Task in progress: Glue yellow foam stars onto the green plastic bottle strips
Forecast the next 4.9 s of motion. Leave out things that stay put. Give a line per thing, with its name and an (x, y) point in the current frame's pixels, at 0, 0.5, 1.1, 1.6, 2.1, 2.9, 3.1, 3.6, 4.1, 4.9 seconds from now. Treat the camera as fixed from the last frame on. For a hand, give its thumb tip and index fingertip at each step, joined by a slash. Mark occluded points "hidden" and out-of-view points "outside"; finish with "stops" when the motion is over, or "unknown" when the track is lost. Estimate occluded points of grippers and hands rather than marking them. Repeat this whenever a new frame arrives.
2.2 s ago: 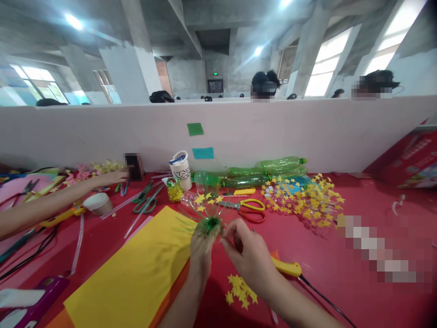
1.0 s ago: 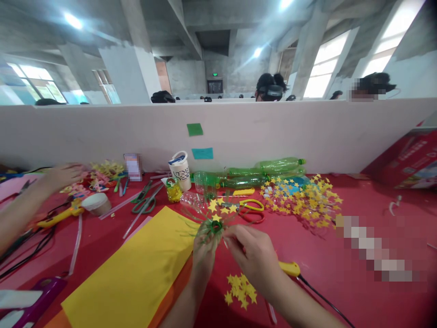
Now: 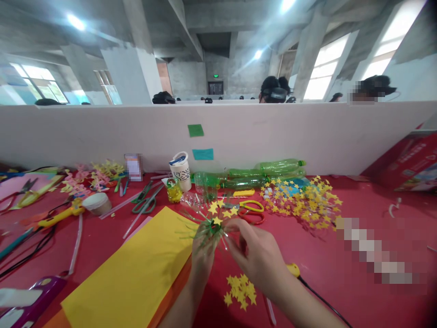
green plastic bottle top cut into strips with yellow stars: (215, 228) (216, 230) (217, 226) (224, 231) (224, 230) (220, 229) stops
right hand: (233, 240)/(226, 231) (234, 242)/(230, 241) (266, 206)/(263, 208) (255, 211)/(248, 204) (255, 214)/(250, 211) (238, 235)/(232, 233) (240, 236)/(232, 223) (236, 237)/(228, 232) (238, 238)/(231, 243) (243, 238)/(241, 242)

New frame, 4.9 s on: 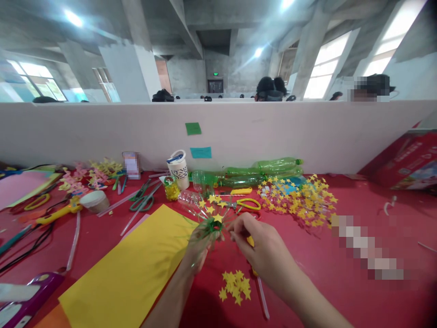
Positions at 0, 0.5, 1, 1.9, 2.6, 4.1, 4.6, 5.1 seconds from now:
right hand: (237, 235)/(234, 238) (247, 232)/(241, 231) (231, 233)/(223, 233) (238, 236)/(226, 223) (236, 231)/(227, 224) (241, 236)/(227, 227) (234, 238)/(229, 241) (235, 237)/(229, 238)

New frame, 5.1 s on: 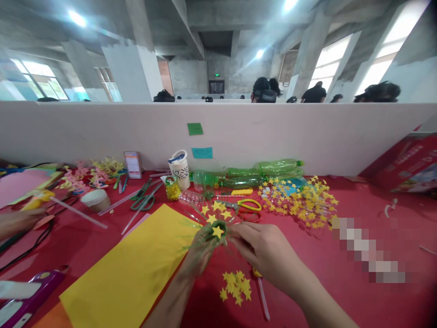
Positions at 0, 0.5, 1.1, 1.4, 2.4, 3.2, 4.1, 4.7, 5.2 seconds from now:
left hand: (219, 239)/(220, 228) (219, 235)/(219, 227) (223, 236)/(223, 233) (224, 237)/(222, 235) (219, 238)/(215, 241) (223, 243)/(226, 234) (221, 238)/(220, 226) (222, 235)/(220, 229) (219, 233)/(216, 233)
right hand: (236, 238)/(230, 239) (246, 237)/(240, 235) (235, 238)/(232, 246) (234, 238)/(232, 243) (241, 239)/(234, 243) (240, 240)/(238, 246) (243, 241)/(231, 230) (244, 239)/(233, 230) (231, 243)/(229, 245)

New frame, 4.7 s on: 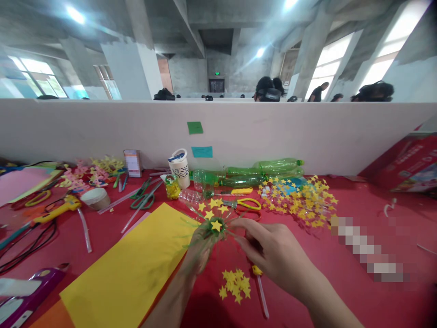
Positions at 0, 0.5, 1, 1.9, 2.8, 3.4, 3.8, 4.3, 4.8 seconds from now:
right hand: (243, 238)/(233, 228) (231, 242)/(229, 243) (234, 244)/(227, 245) (237, 235)/(236, 235) (231, 237)/(233, 241) (234, 235)/(233, 239) (233, 241)/(230, 236) (227, 244)/(226, 248) (224, 245)/(226, 253)

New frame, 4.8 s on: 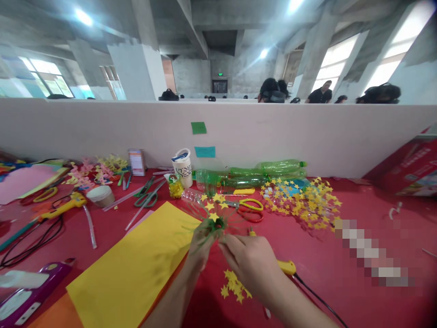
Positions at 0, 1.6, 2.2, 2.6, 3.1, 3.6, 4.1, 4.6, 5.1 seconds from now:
green plastic bottle top cut into strips with yellow stars: (217, 225) (219, 223) (217, 225) (217, 223) (223, 227) (219, 231) (223, 233) (223, 236) (223, 244)
right hand: (226, 244)/(229, 252) (236, 241)/(229, 227) (337, 217)/(326, 209) (365, 244)/(355, 233) (264, 225)/(262, 214) (248, 222)/(243, 214) (246, 227)/(241, 218) (251, 229)/(245, 221) (233, 229)/(231, 234)

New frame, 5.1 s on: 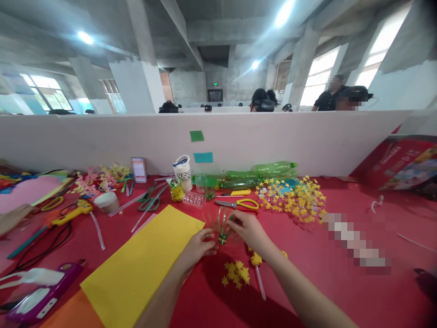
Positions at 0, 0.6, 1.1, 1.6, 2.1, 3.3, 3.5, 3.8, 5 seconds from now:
green plastic bottle top cut into strips with yellow stars: (222, 238) (220, 221) (218, 223) (218, 223) (220, 224) (217, 222) stops
left hand: (217, 243)/(215, 233) (224, 228)/(222, 220) (223, 230)/(218, 223) (222, 230)/(218, 223) (223, 230)/(220, 223) (221, 228)/(218, 223) (221, 228)/(217, 223) (220, 228)/(217, 221) (217, 227)/(213, 219)
right hand: (230, 223)/(229, 228) (229, 216)/(227, 209) (228, 219)/(225, 212) (228, 221)/(223, 218) (228, 220)/(224, 214) (226, 224)/(221, 227) (226, 221)/(222, 223) (227, 226)/(224, 225) (238, 218)/(236, 217)

